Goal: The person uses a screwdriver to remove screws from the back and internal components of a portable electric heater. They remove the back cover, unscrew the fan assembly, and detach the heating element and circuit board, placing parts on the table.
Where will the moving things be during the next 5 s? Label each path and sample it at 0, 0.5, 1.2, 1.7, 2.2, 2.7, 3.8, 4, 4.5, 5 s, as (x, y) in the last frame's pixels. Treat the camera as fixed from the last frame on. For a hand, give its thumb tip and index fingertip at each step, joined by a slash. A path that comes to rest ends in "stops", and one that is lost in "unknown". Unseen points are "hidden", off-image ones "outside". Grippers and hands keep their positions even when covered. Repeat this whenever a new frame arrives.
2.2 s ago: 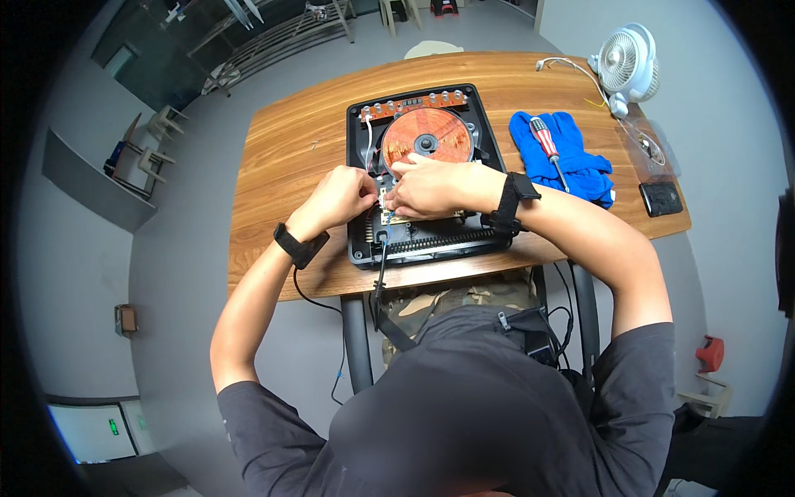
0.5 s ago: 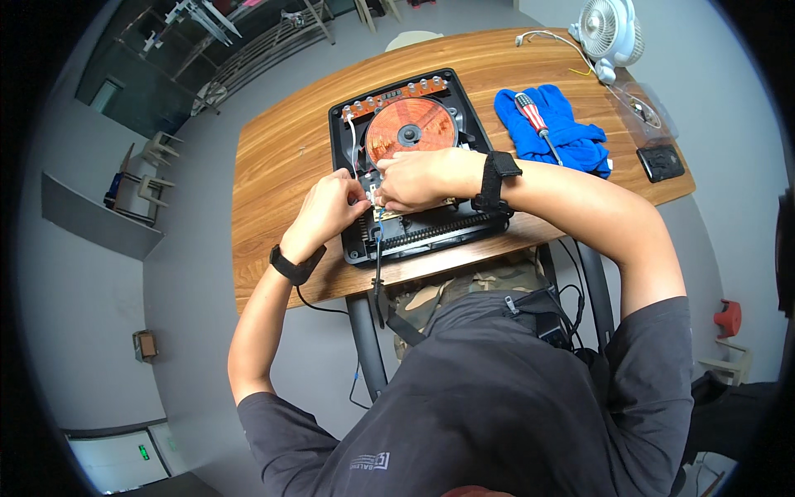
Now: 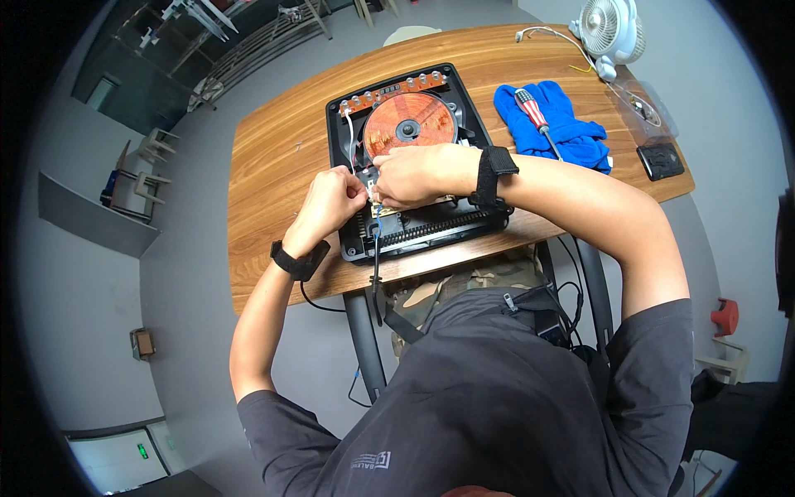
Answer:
round copper heating coil: (407, 130) (407, 130) (407, 130) (409, 127) (409, 130) (408, 128) (422, 108) (425, 107) (325, 109) (230, 185)
circuit board with power cord: (397, 206) (397, 206) (414, 192) (418, 191) (419, 193) (419, 195) (413, 188) (410, 188) (328, 199) (267, 245)
left hand: (363, 195)/(357, 192) (361, 195)/(355, 193) (365, 207)/(360, 199) (398, 218)/(375, 209) (385, 216)/(378, 199) (382, 213)/(376, 205) (369, 189)/(366, 185) (366, 190)/(372, 186) (285, 197)/(301, 189) (241, 247)/(254, 240)
right hand: (383, 204)/(399, 194) (385, 203)/(396, 194) (408, 172)/(391, 166) (427, 147)/(399, 98) (425, 146)/(398, 91) (404, 103)/(410, 90) (411, 67)/(420, 71) (411, 65)/(420, 70) (335, 59)/(345, 73) (254, 138)/(266, 146)

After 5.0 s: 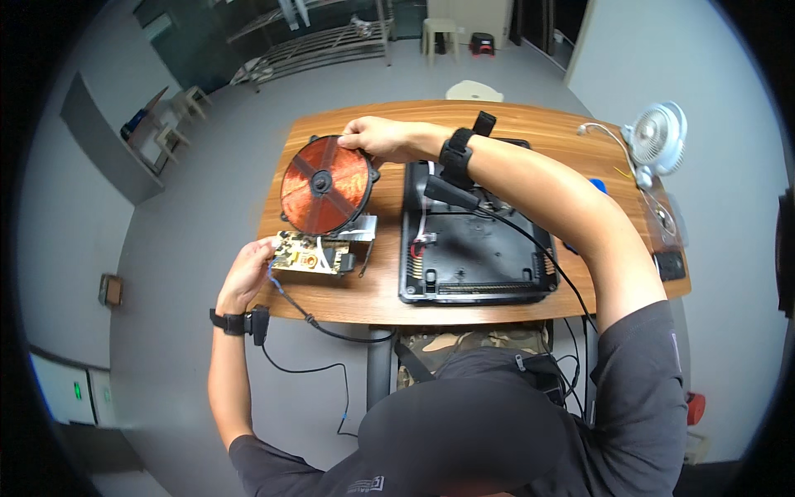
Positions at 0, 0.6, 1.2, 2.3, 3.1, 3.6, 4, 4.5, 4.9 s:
round copper heating coil: (323, 183) (315, 198) (322, 215) (336, 216) stops
circuit board with power cord: (312, 253) (315, 254) (325, 263) (335, 262) (335, 262) (335, 262) (339, 261) (321, 262) (306, 263)
left hand: (275, 244)/(290, 242) (284, 242)/(295, 242) (291, 255)/(298, 253) (287, 226)/(287, 225) (422, 206)/(414, 202) (371, 223)/(364, 215) (367, 260)/(365, 234) (461, 247)/(453, 237) (478, 180)/(471, 169)
right hand: (333, 140)/(341, 154) (330, 157)/(334, 167) (336, 182)/(343, 194) (348, 157)/(356, 154) (570, 186)/(580, 192) (564, 193)/(575, 201) stops

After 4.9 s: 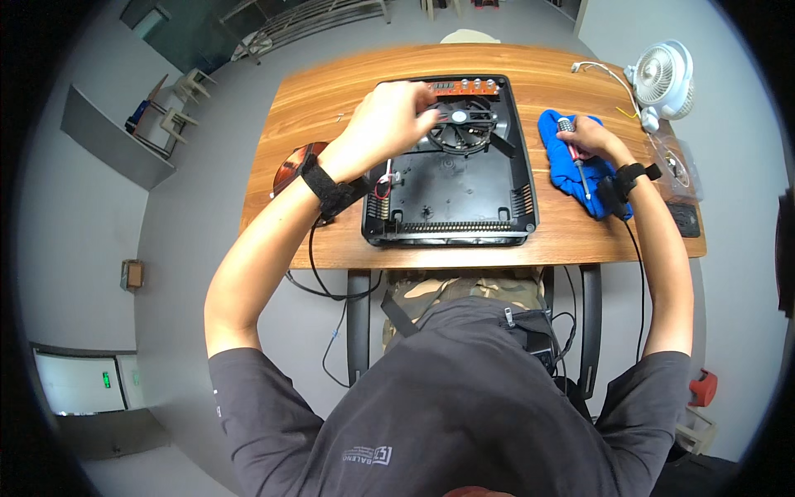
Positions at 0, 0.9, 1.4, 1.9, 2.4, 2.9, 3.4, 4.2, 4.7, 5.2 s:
red and white handled screwdriver: (573, 147) (560, 81) (507, 69) (525, 75) (514, 69) (503, 71) (504, 69) (502, 71) stops
left hand: (434, 115)/(429, 106) (414, 147)/(411, 135) (448, 111)/(442, 104) (461, 124)/(458, 114) (466, 126)/(468, 115) (465, 131)/(469, 125) stops
right hand: (556, 134)/(569, 145) (553, 65)/(562, 61) (505, 55)/(518, 35) (521, 60)/(536, 39) (504, 59)/(519, 43) (491, 63)/(508, 46) (493, 63)/(506, 42) (492, 65)/(503, 42) (483, 46)/(503, 46) (484, 51)/(494, 50)

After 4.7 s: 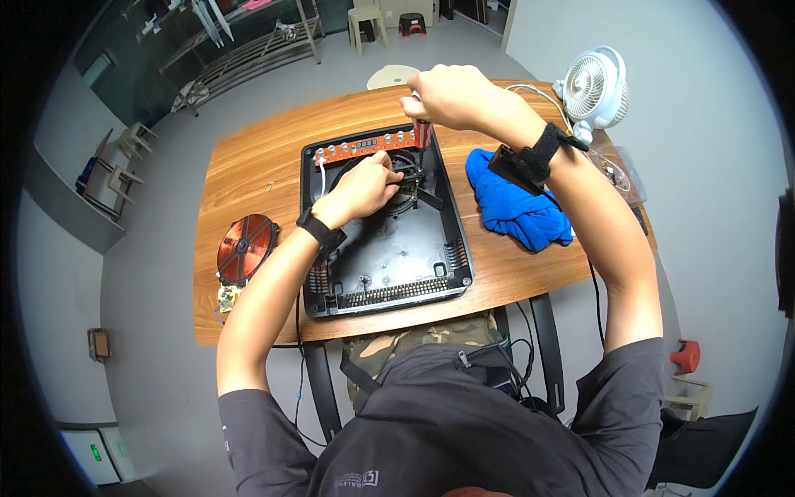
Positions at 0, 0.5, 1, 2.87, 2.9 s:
left hand: (394, 190)/(399, 178) (395, 190)/(398, 180) (397, 188)/(400, 178) (395, 173)/(393, 163) (398, 166)/(395, 158)
right hand: (404, 100)/(425, 95) (405, 107)/(416, 101) (406, 105)/(409, 102) stops

